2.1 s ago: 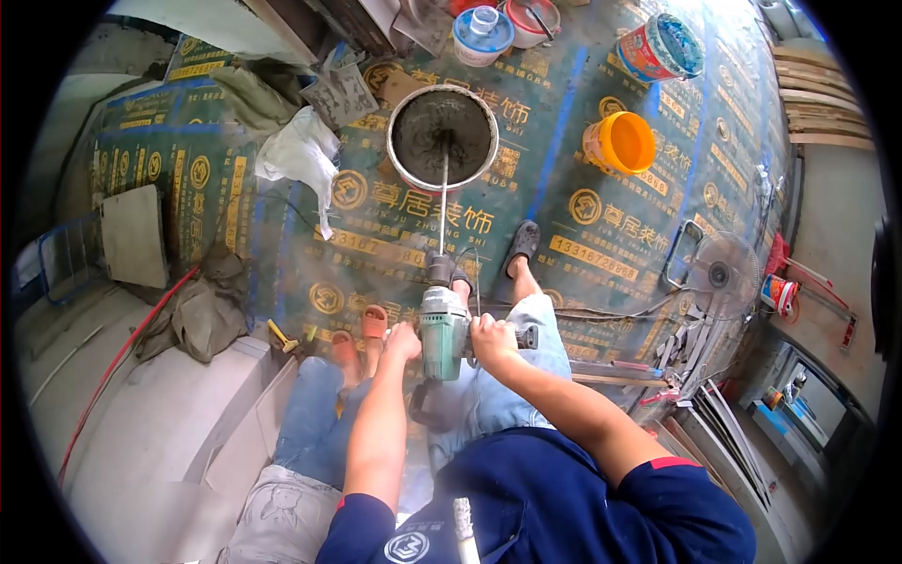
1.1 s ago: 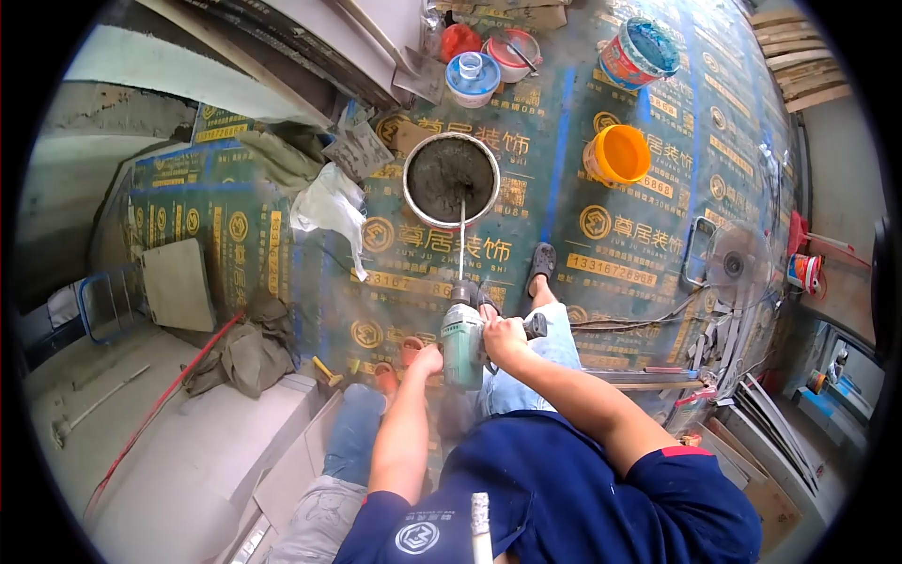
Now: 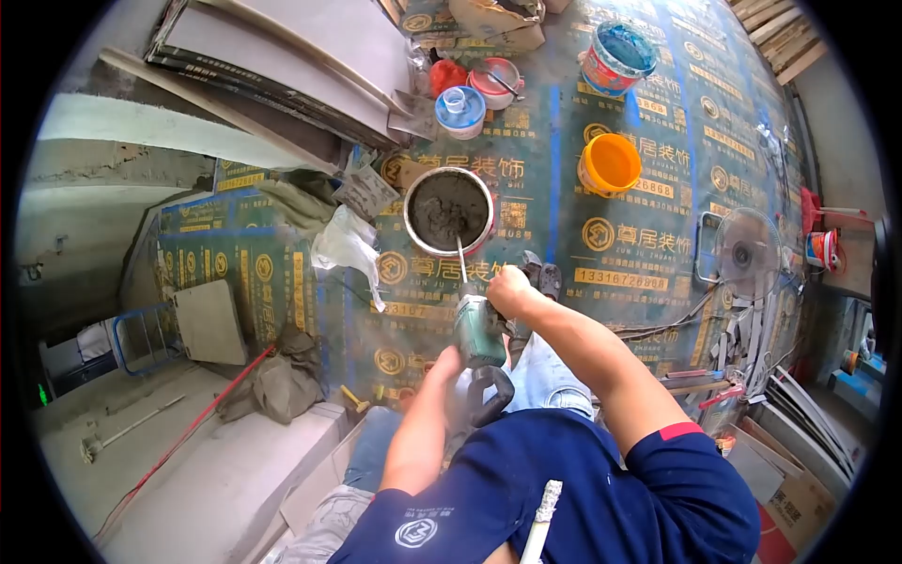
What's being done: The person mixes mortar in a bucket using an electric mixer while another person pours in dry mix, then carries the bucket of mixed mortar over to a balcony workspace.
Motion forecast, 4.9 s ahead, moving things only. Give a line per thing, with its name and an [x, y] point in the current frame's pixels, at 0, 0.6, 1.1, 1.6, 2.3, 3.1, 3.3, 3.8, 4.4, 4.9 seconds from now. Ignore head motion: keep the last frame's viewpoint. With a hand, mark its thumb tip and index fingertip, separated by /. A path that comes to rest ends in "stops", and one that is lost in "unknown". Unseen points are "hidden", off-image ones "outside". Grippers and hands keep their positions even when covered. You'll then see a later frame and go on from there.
green electric mortar mixer: [478, 326] [525, 285] [547, 265] [528, 253] [458, 243] [468, 220] [471, 215] [490, 214] [505, 216] [510, 215]
left hand: [471, 346]/[475, 345] [518, 326]/[511, 321] [559, 292]/[557, 288] [536, 287]/[534, 282] [500, 275]/[501, 268] [498, 253]/[503, 254] [507, 263]/[506, 258] [508, 256]/[512, 270] [521, 258]/[525, 263] [543, 266]/[531, 246]
right hand: [507, 305]/[506, 302] [554, 249]/[550, 245] [566, 223]/[559, 220] [548, 212]/[541, 209] [436, 200]/[437, 200] [441, 172]/[442, 175] [454, 167]/[456, 170] [479, 163]/[479, 166] [501, 163]/[501, 165] [502, 166]/[499, 169]

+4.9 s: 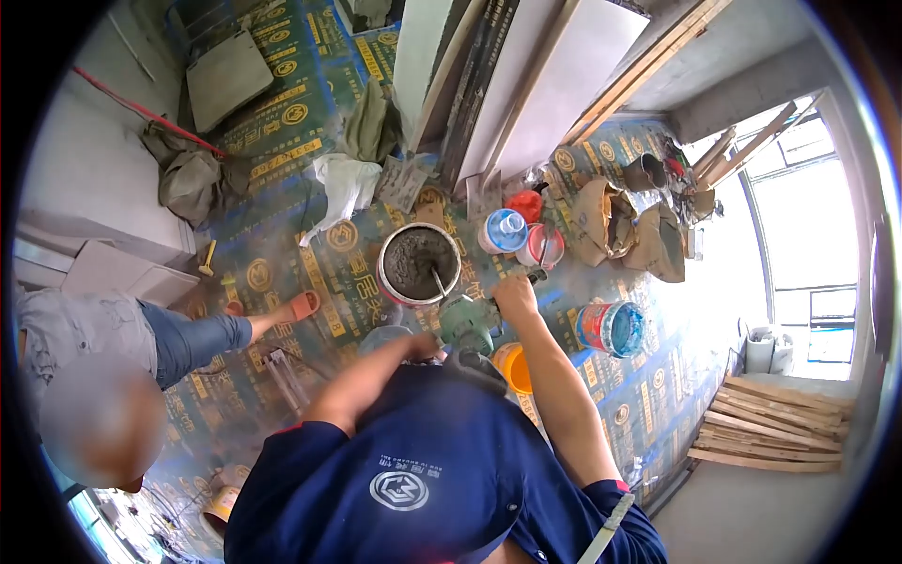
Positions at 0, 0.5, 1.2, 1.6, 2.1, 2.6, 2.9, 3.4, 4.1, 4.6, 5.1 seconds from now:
green electric mortar mixer: [464, 321] [462, 315] [461, 310] [459, 313] [458, 318] [459, 323] [461, 327] [467, 340] [447, 349] [453, 342] [448, 336]
left hand: [441, 366]/[446, 348] [431, 360]/[437, 359] [433, 354]/[451, 350] [429, 352]/[446, 353] [434, 353]/[437, 352] [427, 360]/[444, 360] [428, 360]/[438, 360] [424, 369]/[422, 368] [411, 362]/[407, 354] [427, 355]/[412, 344] [414, 336]/[408, 327]
right hand: [498, 298]/[495, 297] [498, 292]/[496, 293] [492, 278]/[490, 276] [490, 281]/[489, 280] [491, 286]/[490, 286] [492, 295]/[491, 295] [496, 300]/[494, 299] [508, 332]/[505, 324] [495, 348]/[490, 344] [488, 355]/[486, 349] [480, 353]/[478, 350]

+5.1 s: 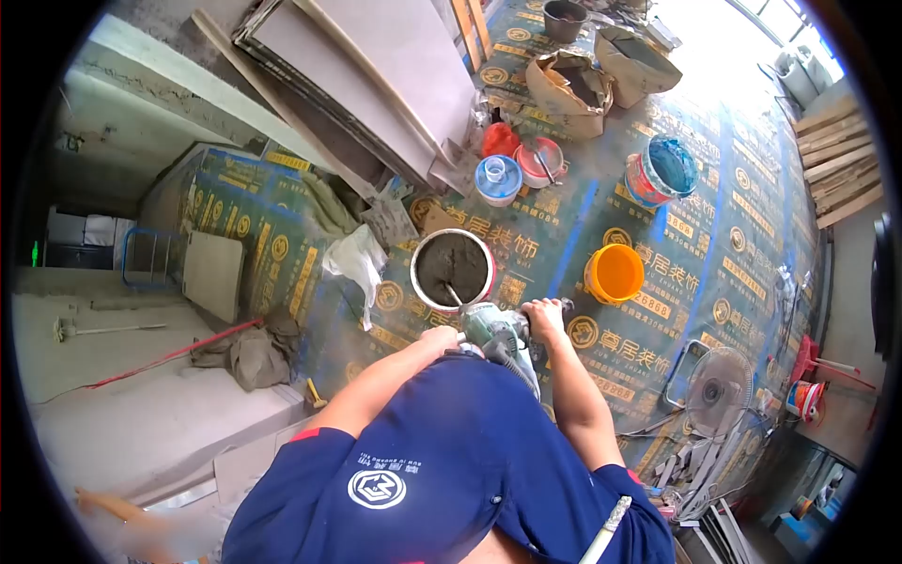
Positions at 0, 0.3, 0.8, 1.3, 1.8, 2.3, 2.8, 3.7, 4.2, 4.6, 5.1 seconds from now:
green electric mortar mixer: [489, 326] [487, 332] [498, 339] [504, 334] [503, 329] [486, 315] [470, 314] [442, 301] [437, 301] [428, 303] [423, 305]
left hand: [461, 350]/[454, 344] [463, 358]/[453, 352] [482, 375]/[473, 369] [492, 353]/[484, 352] [498, 365]/[491, 362] [487, 358]/[483, 354] [475, 350]/[472, 349] [469, 338]/[470, 323] [473, 337]/[473, 324] [465, 335]/[464, 320] [458, 334]/[457, 317]
right hand: [529, 317]/[526, 316] [531, 318]/[526, 317] [537, 316]/[532, 314] [541, 308]/[531, 304] [528, 297]/[522, 295] [501, 277]/[498, 277] [473, 272]/[475, 272] [419, 264]/[423, 264] [405, 270]/[409, 269] [396, 273]/[401, 273] [393, 272]/[396, 272]

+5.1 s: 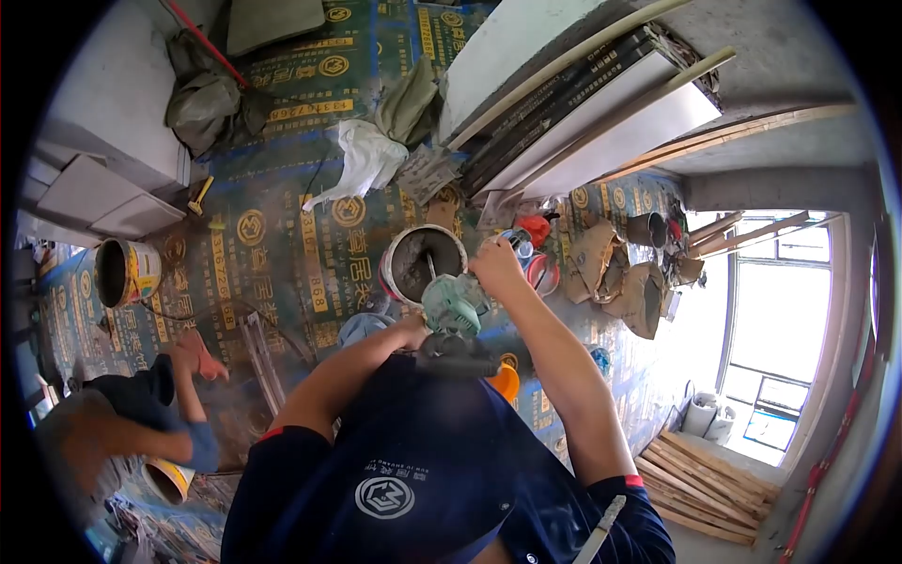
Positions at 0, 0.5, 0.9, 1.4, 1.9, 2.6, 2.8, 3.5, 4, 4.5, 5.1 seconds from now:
green electric mortar mixer: [450, 303] [473, 317] [474, 335] [473, 359] [464, 379] [468, 378] [468, 368] [472, 326] [478, 330] [476, 342] [474, 349]
left hand: [434, 342]/[443, 329] [441, 351]/[443, 334] [430, 360]/[421, 349] [429, 379]/[415, 364] [423, 380]/[427, 369] [458, 360]/[431, 359] [451, 352]/[423, 353] [426, 322]/[424, 334] [433, 327]/[431, 339] [432, 331]/[430, 340] [430, 334]/[428, 344]
right hand: [480, 271]/[480, 273] [513, 296]/[510, 296] [517, 328]/[514, 326] [515, 357]/[514, 354] [502, 387]/[500, 385] [477, 402]/[479, 395] [483, 391]/[488, 384] [516, 324]/[514, 323] [523, 330]/[522, 328] [521, 348]/[520, 348] [515, 363]/[513, 356]

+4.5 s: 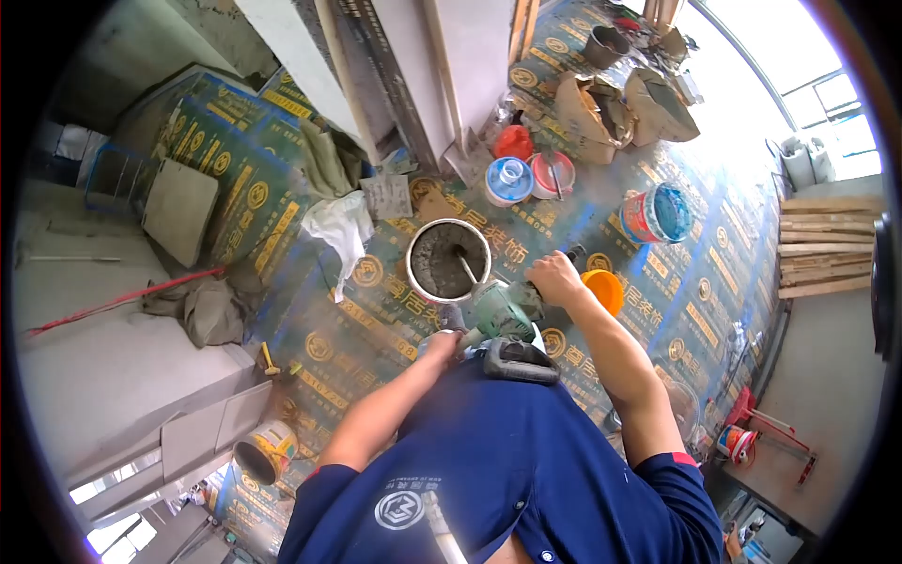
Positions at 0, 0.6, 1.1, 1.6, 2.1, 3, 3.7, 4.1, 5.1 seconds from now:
green electric mortar mixer: [499, 310] [502, 317] [493, 323] [490, 318] [470, 302] [492, 295] [506, 308] [503, 310] [491, 316]
left hand: [459, 329]/[466, 336] [457, 335]/[463, 343] [449, 340]/[450, 351] [442, 334]/[437, 346] [429, 332]/[430, 348] [448, 315]/[449, 331] [462, 320]/[458, 336] [456, 324]/[453, 337] [447, 330]/[440, 345]
right hand: [541, 283]/[540, 283] [548, 299]/[542, 294] [540, 315]/[535, 305] [538, 302]/[527, 292] [507, 273]/[497, 268] [536, 274]/[528, 265] [550, 288]/[542, 280] [545, 293]/[537, 283] [535, 306]/[526, 294]

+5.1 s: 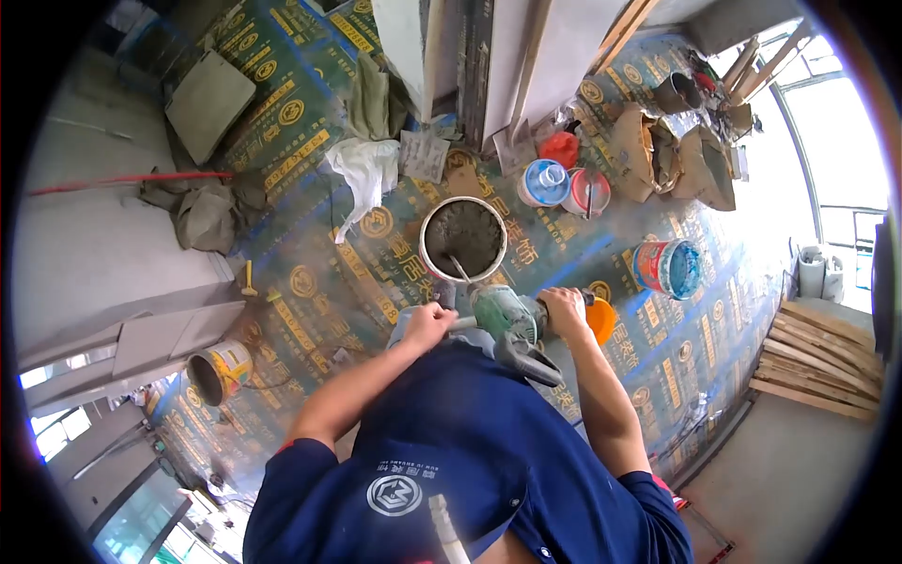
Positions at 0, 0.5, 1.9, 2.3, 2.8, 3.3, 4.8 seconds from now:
green electric mortar mixer: [502, 313] [486, 315] [472, 349] [471, 357] [480, 370] [482, 374] [462, 336]
left hand: [455, 313]/[442, 325] [458, 343]/[445, 336] [445, 369]/[437, 362] [448, 378]/[437, 368] [462, 393]/[451, 385] [463, 393]/[451, 387] [423, 300]/[409, 260]
right hand: [547, 317]/[541, 303] [527, 303]/[526, 299] [509, 350]/[508, 345] [507, 355]/[506, 354] [513, 369]/[513, 365] [524, 377]/[522, 373] [465, 390]/[479, 371]

